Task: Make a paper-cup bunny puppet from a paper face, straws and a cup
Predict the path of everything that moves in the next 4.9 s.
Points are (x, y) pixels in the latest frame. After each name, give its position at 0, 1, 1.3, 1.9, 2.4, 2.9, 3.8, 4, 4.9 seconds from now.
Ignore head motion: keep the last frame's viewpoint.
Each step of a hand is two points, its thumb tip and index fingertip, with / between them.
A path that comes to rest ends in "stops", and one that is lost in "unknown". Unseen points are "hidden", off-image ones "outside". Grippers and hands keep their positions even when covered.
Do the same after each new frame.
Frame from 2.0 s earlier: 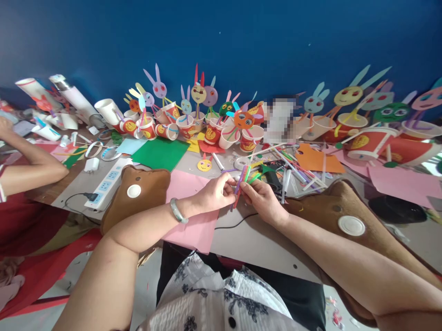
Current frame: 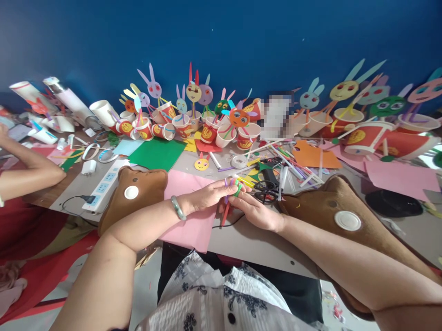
bunch of colored straws: (229, 194) (235, 181) (233, 182) (223, 194) (226, 191) (231, 189) (211, 175) (209, 173) (219, 169)
right hand: (228, 197)/(225, 211) (233, 191)/(232, 208) (237, 198)/(233, 220) (231, 209)/(237, 236) (229, 210)/(235, 232) (230, 207)/(231, 224) (234, 204)/(228, 214) (229, 211)/(229, 218) (245, 182)/(242, 193)

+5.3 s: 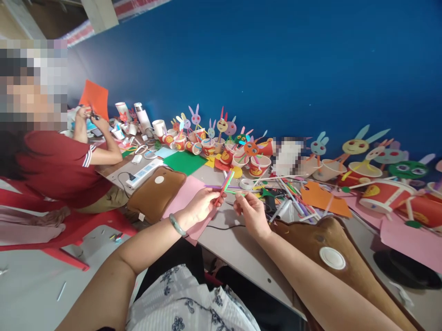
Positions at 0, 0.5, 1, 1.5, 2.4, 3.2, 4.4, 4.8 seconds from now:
bunch of colored straws: (225, 186) (213, 193) (222, 195) stops
red and white paper cup: (159, 127) (159, 127) (159, 127) (161, 126) hidden (241, 169) (230, 169) (221, 161)
black-handled scissors: (259, 215) (259, 215) (259, 215) (259, 215) (259, 215) hidden (258, 209) (240, 222)
left hand: (223, 194)/(225, 194) (205, 196)/(205, 195) (179, 164)/(179, 162) (159, 128)/(161, 125) unknown
right hand: (236, 192)/(235, 196) (228, 201)/(225, 201) (216, 224)/(212, 228) (217, 226)/(213, 229) (219, 229)/(211, 229) (228, 205)/(229, 189) (263, 206)/(263, 203) (259, 199)/(259, 201)

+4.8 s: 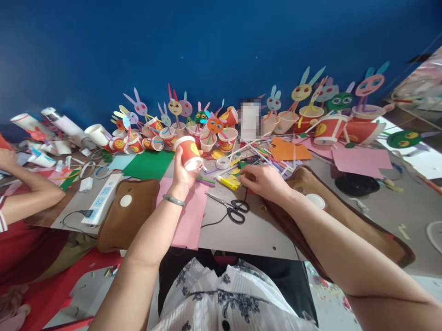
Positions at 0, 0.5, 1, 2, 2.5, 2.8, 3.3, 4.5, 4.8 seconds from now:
red and white paper cup: (189, 153) (195, 157) (196, 159) (208, 162) (207, 162) (207, 161) (213, 163) stops
small dark metal snips: hidden hidden hidden (252, 162) (243, 178) (248, 171) (226, 185) (230, 181) (229, 180)
left hand: (179, 144)/(194, 146) (189, 147)/(201, 149) (194, 150)/(204, 152) (200, 151)/(213, 157) (201, 150)/(214, 160) (199, 150)/(214, 159) (200, 152)/(218, 161) (208, 154)/(220, 165) (206, 154)/(222, 165)
right hand: (240, 176)/(240, 178) (246, 184)/(249, 184) (243, 181)/(248, 186) (242, 164)/(250, 168) (243, 182)/(242, 183) (236, 171)/(242, 184) (223, 188)/(228, 193) (226, 180)/(235, 190) (226, 181)/(234, 190)

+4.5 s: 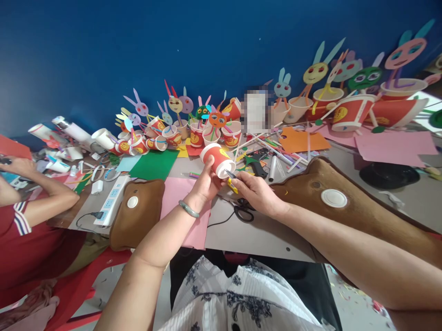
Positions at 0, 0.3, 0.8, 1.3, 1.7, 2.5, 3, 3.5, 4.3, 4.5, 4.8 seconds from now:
left hand: (211, 152)/(224, 162) (208, 151)/(226, 162) (209, 150)/(229, 165) (209, 150)/(228, 164) (208, 151)/(227, 165) (210, 151)/(226, 164) (212, 151)/(229, 166) (210, 151)/(230, 167) (219, 157)/(221, 170) stops

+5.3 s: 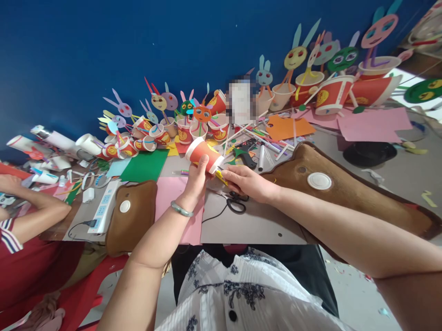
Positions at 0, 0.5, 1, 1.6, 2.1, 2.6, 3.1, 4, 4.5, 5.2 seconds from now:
left hand: (204, 151)/(211, 161) (209, 151)/(212, 159) (209, 152)/(210, 161) (193, 145)/(211, 156) (197, 147)/(213, 159) (196, 146)/(212, 158) (200, 148)/(214, 159) (208, 151)/(212, 161) stops

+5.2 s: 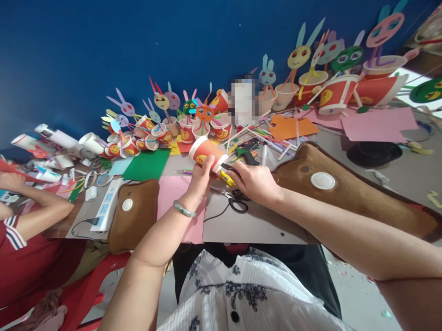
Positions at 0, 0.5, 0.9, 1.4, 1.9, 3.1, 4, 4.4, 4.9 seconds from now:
red and white paper cup: (209, 154) (199, 150) (222, 162) (226, 165) (204, 150) (205, 152) (209, 154) stops
left hand: (212, 151)/(215, 162) (203, 148)/(209, 153) (230, 171)/(214, 151) (232, 173)/(217, 150) (206, 150)/(214, 152) (203, 146)/(211, 154) (211, 148)/(215, 156) (210, 147)/(216, 158) (207, 147)/(214, 155)
right hand: (226, 171)/(233, 176) (228, 160)/(238, 175) (232, 155)/(240, 172) (231, 158)/(237, 168) (230, 160)/(237, 166) (224, 171)/(225, 169) (225, 174)/(225, 178) stops

